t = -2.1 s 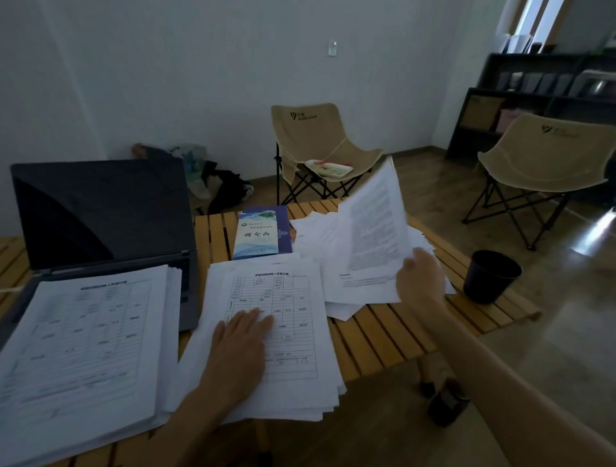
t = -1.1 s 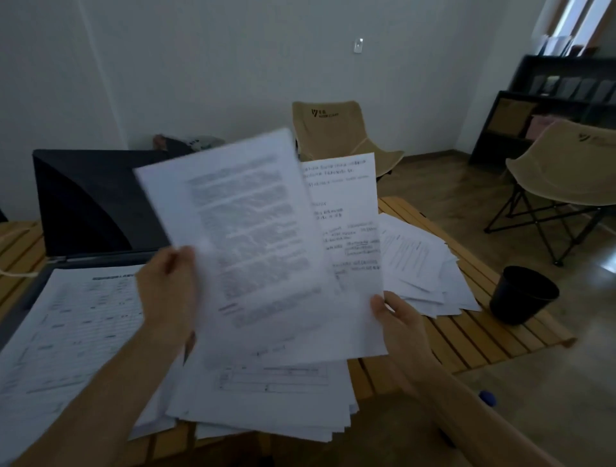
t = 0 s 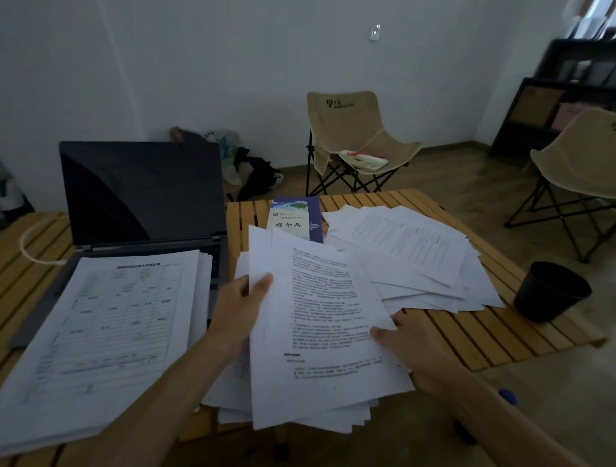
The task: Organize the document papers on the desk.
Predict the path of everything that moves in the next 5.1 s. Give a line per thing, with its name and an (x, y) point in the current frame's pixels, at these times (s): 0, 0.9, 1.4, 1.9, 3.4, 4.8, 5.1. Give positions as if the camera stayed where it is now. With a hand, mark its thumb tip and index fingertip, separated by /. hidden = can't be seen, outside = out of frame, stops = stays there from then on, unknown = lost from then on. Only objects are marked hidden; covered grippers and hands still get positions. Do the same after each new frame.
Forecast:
printed text pages: (322, 323) (369, 295) (315, 329) (303, 329) (317, 264) (243, 256) (136, 299)
stack of printed forms: (236, 385) (236, 385) (236, 385) (304, 350) (326, 283) (234, 273) (110, 324)
left hand: (270, 277)/(273, 289) (238, 278)/(239, 295) (243, 287)/(255, 292) (252, 297)/(260, 298) (276, 189)/(286, 177) (182, 248)/(174, 235) (59, 291)/(61, 286)
right hand: (370, 329)/(371, 329) (422, 302)/(416, 300) (368, 331)/(366, 327) (367, 327)/(363, 325) (348, 327)/(345, 301) (269, 335)/(259, 304) (155, 360)/(151, 355)

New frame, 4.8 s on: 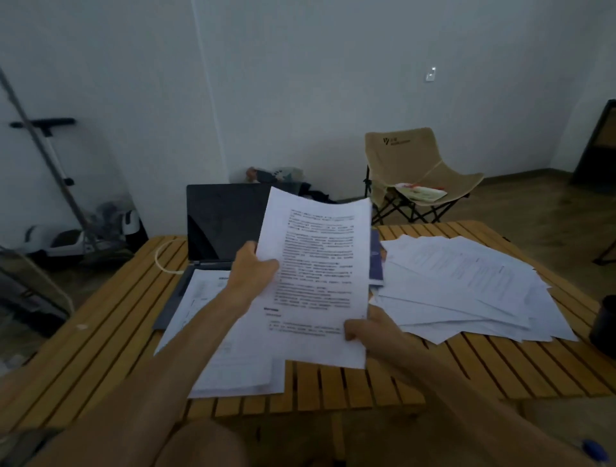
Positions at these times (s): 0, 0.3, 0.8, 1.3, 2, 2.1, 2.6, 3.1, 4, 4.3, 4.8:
printed text pages: (313, 274) (230, 304) (229, 327) (217, 320) stops
stack of printed forms: (313, 284) (224, 316) (232, 336) hidden hidden hidden hidden hidden hidden hidden hidden
faintly printed sheet: (472, 272) (472, 272) (472, 272) (472, 272) (472, 276) (478, 272) (399, 279) (345, 322) (344, 331) (379, 346) (327, 335)
densely printed sheet: hidden hidden hidden hidden hidden hidden (503, 281) (429, 269) (428, 300) (387, 325) (346, 313)
left hand: (275, 263)/(269, 253) (193, 289)/(193, 286) (227, 305)/(218, 281) (457, 296)/(440, 265) (465, 309)/(455, 283) (462, 298)/(447, 269) (366, 259)/(366, 271) (314, 293)/(315, 298) (331, 306)/(337, 304) (354, 314)/(354, 305) (308, 302)/(305, 285)
right hand: (340, 335)/(331, 310) (254, 345)/(251, 342) (313, 340)/(323, 344) (473, 298)/(506, 286) (541, 279)/(544, 272) (546, 265)/(539, 256) (508, 227)/(502, 227) (423, 309)/(439, 287) (463, 302)/(454, 304) (411, 326)/(400, 319) (429, 318)/(443, 299)

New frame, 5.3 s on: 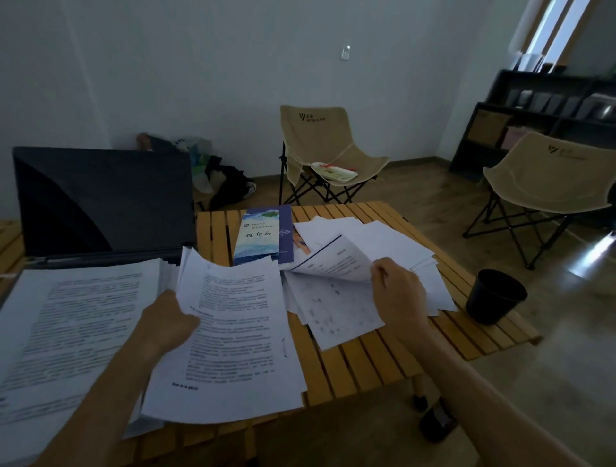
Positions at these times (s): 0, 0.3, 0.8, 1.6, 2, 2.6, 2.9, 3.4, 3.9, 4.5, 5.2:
densely printed sheet: (229, 337) (244, 340) (244, 340) (244, 340) (244, 340) hidden hidden hidden hidden hidden hidden
clipped registration form: (332, 289) (348, 267) (375, 261) (371, 238) (349, 255) (243, 323) (234, 336) (198, 339) stops
resume pages with photos: hidden hidden hidden hidden hidden (353, 277) (353, 277) (351, 290) (356, 272) (295, 259) (271, 302)
left hand: (200, 318)/(194, 318) (244, 300)/(226, 280) (316, 272)/(284, 226) (310, 269)/(306, 259) (297, 287)/(303, 259) (217, 306)/(204, 269) (247, 320)/(240, 300) (247, 319)/(241, 299) (266, 319)/(255, 290) (267, 268)/(272, 257) (249, 249)/(245, 272)
right hand: (374, 265)/(375, 275) (417, 242)/(410, 251) (392, 263)/(382, 260) (409, 246)/(408, 226) (373, 292)/(363, 275) (289, 338)/(291, 328) (327, 317)/(328, 310) (385, 291)/(419, 288) (427, 253)/(421, 261) (357, 273)/(351, 285) (370, 252)/(395, 230)

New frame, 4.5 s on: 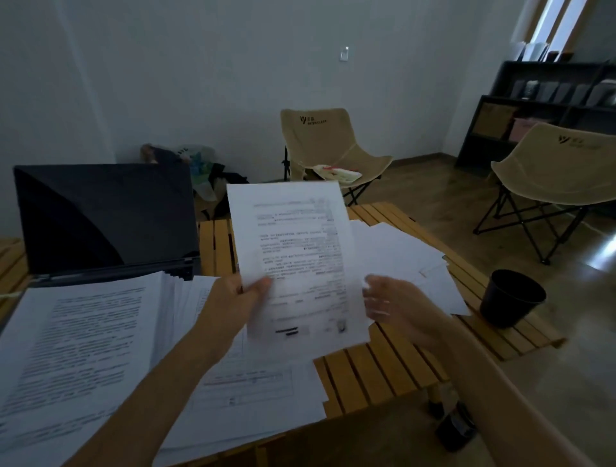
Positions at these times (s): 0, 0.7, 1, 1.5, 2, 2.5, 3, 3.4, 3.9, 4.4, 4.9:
resume pages with photos: (296, 270) (272, 316) (287, 382) (315, 279) (300, 330) (289, 334) stops
left hand: (269, 279)/(274, 267) (249, 260)/(246, 284) (283, 310)/(272, 332) (235, 270)/(241, 275) (248, 321)/(246, 318) (334, 388)/(316, 340) (332, 396)/(315, 338) (330, 396)/(313, 343) (331, 398)/(311, 341) (330, 398)/(312, 341) (314, 371)/(299, 351)
right hand: (363, 281)/(358, 293) (375, 259)/(401, 234) (339, 288)/(343, 267) (392, 276)/(386, 281) (374, 307)/(367, 315) (360, 356)/(368, 371) (333, 351)/(348, 365) (350, 334)/(332, 351) (352, 337)/(334, 352) (353, 332)/(335, 343) (336, 350)/(334, 345)

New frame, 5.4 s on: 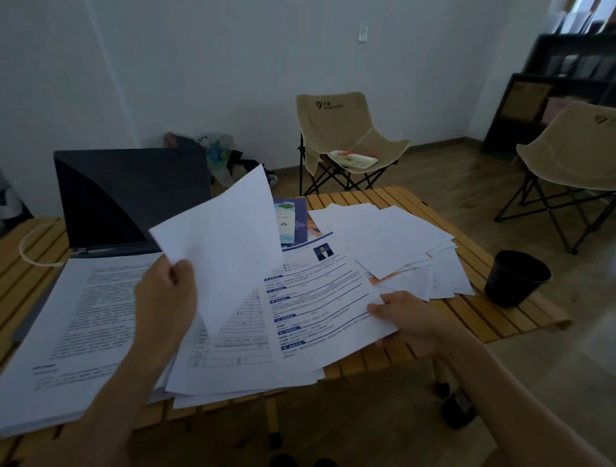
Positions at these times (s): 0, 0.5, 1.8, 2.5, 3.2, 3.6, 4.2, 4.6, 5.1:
resume pages with photos: (274, 284) (302, 300) (268, 259) (251, 318) (232, 362) (232, 362) hidden hidden hidden
sheet with short text lines: (387, 239) (387, 239) (387, 239) (374, 236) (319, 230) (253, 308) (257, 313) stops
paper-clipped text document: hidden hidden hidden hidden hidden (366, 238) (359, 241) (368, 225) (309, 275)
left hand: (181, 262)/(185, 284) (336, 350)/(322, 336) (235, 251)/(231, 232) (226, 304)/(210, 282) (255, 261)/(262, 257) (196, 322)/(195, 320) (271, 333)/(264, 309) (291, 276)/(257, 230) (261, 264)/(268, 255)
right hand: (365, 306)/(363, 310) (346, 313)/(352, 331) (327, 292)/(321, 280) (380, 276)/(377, 268) (397, 158)/(391, 176) (340, 264)/(358, 255) (359, 261)/(360, 261) (401, 124)/(392, 117) (307, 156)/(307, 146)

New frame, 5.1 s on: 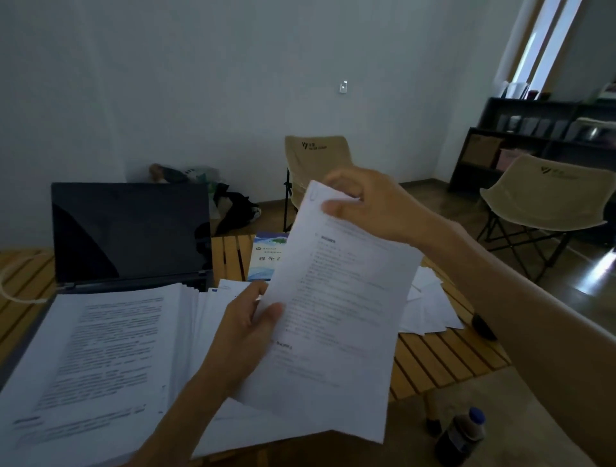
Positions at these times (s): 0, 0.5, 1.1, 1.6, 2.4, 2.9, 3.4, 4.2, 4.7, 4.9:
paper-clipped text document: (332, 313) (313, 267) (265, 361) (272, 359) stops
orange flyer with white sheets: hidden hidden (359, 277) (359, 277) (359, 276) (373, 286) (360, 250) (318, 281) (319, 281) (307, 282)
left hand: (278, 301)/(285, 293) (260, 293)/(259, 267) (221, 346)/(211, 311) (258, 354)/(265, 325) (263, 357)/(267, 325) (274, 353)/(274, 325) (305, 292)/(267, 256) (253, 281)/(267, 305) (270, 294)/(281, 296) (263, 310)/(278, 296)
right hand: (325, 202)/(323, 193) (355, 232)/(344, 223) (298, 337)/(291, 329) (350, 305)/(363, 301) (397, 302)/(392, 292) (398, 311)/(402, 319) (416, 188)/(409, 199) (381, 228)/(363, 224) (380, 225)/(369, 233) (341, 282)/(338, 275)

